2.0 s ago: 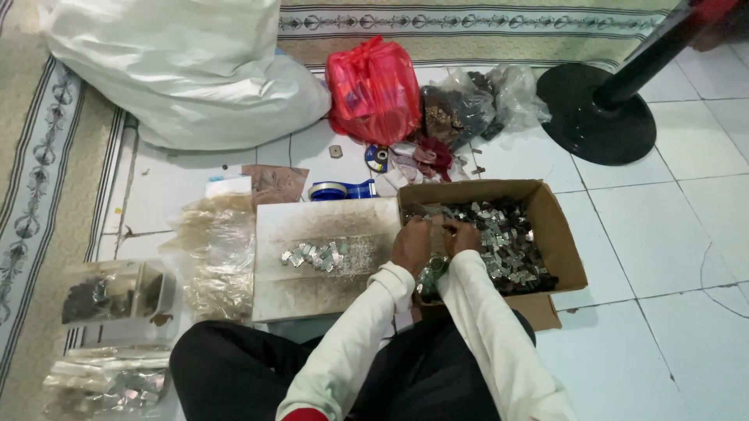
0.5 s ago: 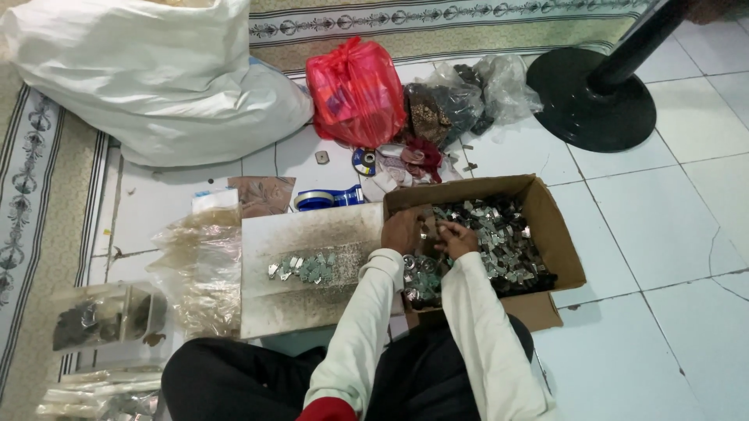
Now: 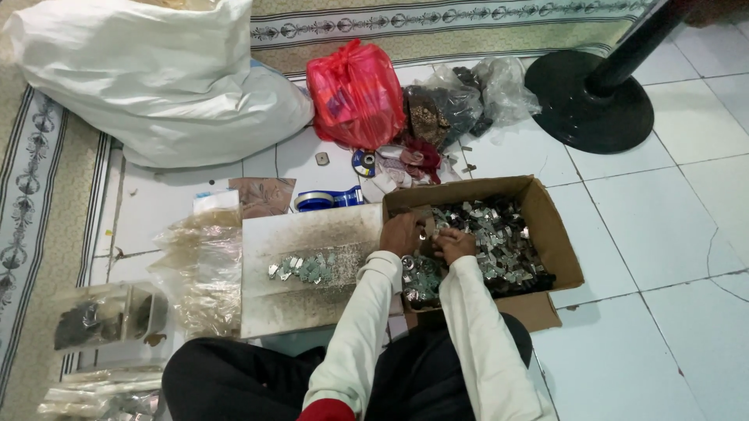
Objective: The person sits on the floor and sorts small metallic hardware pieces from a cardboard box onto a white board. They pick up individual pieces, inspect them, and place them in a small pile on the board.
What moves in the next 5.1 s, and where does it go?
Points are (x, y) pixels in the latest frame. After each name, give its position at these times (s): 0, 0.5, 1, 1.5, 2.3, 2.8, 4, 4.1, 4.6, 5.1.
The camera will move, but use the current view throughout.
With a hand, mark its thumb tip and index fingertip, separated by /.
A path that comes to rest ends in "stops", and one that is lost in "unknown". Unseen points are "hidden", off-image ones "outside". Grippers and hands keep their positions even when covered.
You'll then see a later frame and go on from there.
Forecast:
small silver metal piece: hidden hidden (420, 222) (392, 228) (336, 237) hidden hidden hidden hidden hidden
small silver metal piece: (435, 237) (433, 236) (428, 232) (431, 224) (384, 238) hidden hidden hidden hidden hidden
small silver metal piece: hidden hidden hidden hidden hidden hidden hidden (431, 242) (331, 266) hidden
small silver metal piece: hidden hidden hidden hidden hidden hidden (452, 223) (450, 222) (355, 255) hidden
left hand: (420, 228)/(416, 229) (421, 228)/(417, 232) (420, 228)/(415, 225) (391, 229)/(394, 222) (335, 240)/(337, 233) (423, 240)/(418, 238) (432, 236)/(433, 241) (430, 239)/(433, 239) (324, 263)/(324, 258) (357, 250)/(360, 245)
right hand: (434, 237)/(440, 231) (430, 236)/(438, 231) (420, 237)/(427, 224) (428, 223)/(433, 220) (382, 243)/(379, 231) (433, 240)/(428, 233) (451, 222)/(452, 217) (447, 222)/(452, 216) (353, 259)/(352, 249) (412, 235)/(412, 226)

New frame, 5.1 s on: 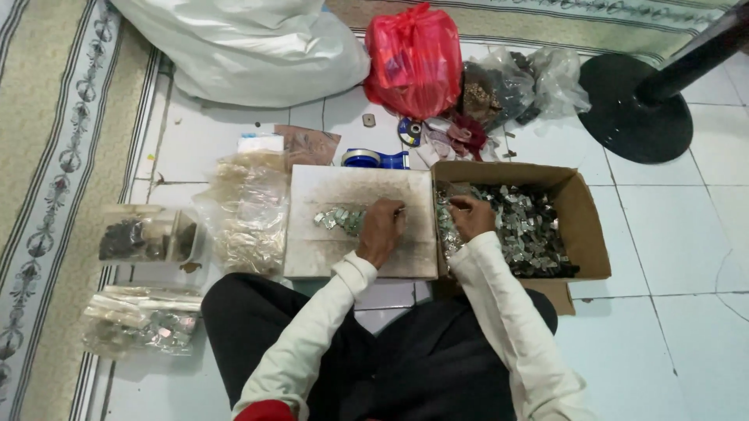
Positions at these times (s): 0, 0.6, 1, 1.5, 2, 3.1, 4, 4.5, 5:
small silver metal piece: hidden hidden hidden (459, 209) (377, 219) hidden hidden hidden hidden
small silver metal piece: hidden hidden hidden (474, 195) (417, 214) hidden hidden hidden hidden
left hand: (402, 214)/(405, 210) (444, 222)/(442, 223) (443, 209)/(440, 221) (460, 211)/(461, 209) (375, 219)/(377, 216) (448, 210)/(448, 216) stops
right hand: (450, 210)/(450, 202) (453, 213)/(460, 205) (451, 210)/(445, 208) (469, 192)/(470, 192) (421, 216)/(421, 211) (464, 232)/(464, 226) (460, 223)/(460, 219) (469, 219)/(469, 215) (466, 222)/(470, 218)

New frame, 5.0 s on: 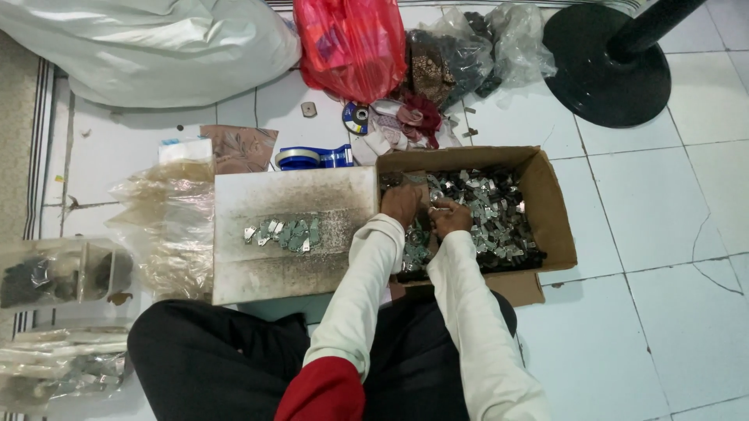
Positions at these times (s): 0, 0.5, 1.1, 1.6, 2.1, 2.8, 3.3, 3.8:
small silver metal piece: hidden hidden hidden hidden hidden (439, 196) (423, 193) (369, 214)
small silver metal piece: (434, 208) (436, 208) (437, 207) (445, 206) (442, 208) (455, 195) (462, 193) (422, 196)
left hand: (413, 200)/(411, 206) (414, 187)/(412, 197) (419, 199)/(414, 207) (415, 199)/(417, 205) (416, 202)/(417, 206) (436, 204)/(436, 195) (421, 195)/(421, 190) (371, 212)/(372, 206)
right hand: (429, 211)/(434, 205) (432, 213)/(434, 207) (434, 210)/(436, 204) (442, 207)/(445, 203) (441, 209)/(444, 204) (452, 193)/(459, 192) (459, 188)/(463, 189) (420, 195)/(426, 192)

